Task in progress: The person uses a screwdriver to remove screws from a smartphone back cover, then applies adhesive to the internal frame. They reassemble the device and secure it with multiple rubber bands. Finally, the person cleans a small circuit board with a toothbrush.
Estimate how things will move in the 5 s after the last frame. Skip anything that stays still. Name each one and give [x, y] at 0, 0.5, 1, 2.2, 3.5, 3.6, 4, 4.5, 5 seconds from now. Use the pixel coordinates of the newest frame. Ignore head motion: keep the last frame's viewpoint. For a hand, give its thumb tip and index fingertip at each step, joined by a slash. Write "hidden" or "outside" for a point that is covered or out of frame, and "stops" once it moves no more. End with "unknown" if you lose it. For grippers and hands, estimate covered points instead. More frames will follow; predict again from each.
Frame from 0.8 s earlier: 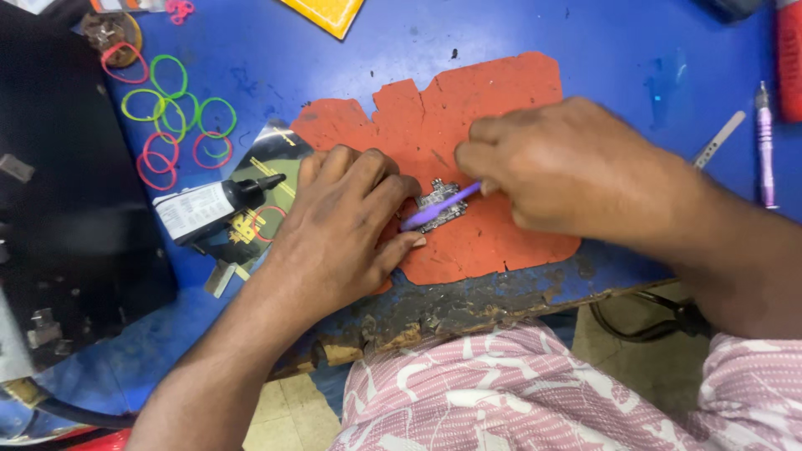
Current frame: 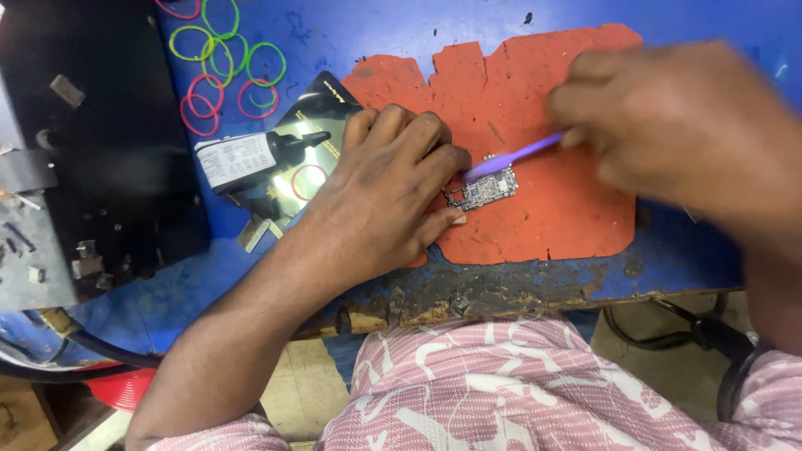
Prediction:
purple toothbrush: [516, 155] [530, 150] [510, 181] [515, 190] [538, 153] [508, 175] [523, 170] [502, 185] [532, 162]
left hand: [458, 228]/[461, 168] [461, 226]/[462, 167] [457, 227]/[464, 169] [444, 201]/[460, 171] [440, 197]/[461, 172] [442, 200]/[459, 172] [440, 203]/[457, 176] [435, 207]/[457, 178] [434, 202]/[454, 179]
right hand: [591, 136]/[578, 126] [595, 127]/[577, 111] [609, 166]/[566, 154] [616, 186]/[576, 163] [610, 146]/[589, 132] [587, 163]/[585, 156] [598, 149]/[585, 143] [575, 172]/[569, 162] [603, 149]/[588, 135]

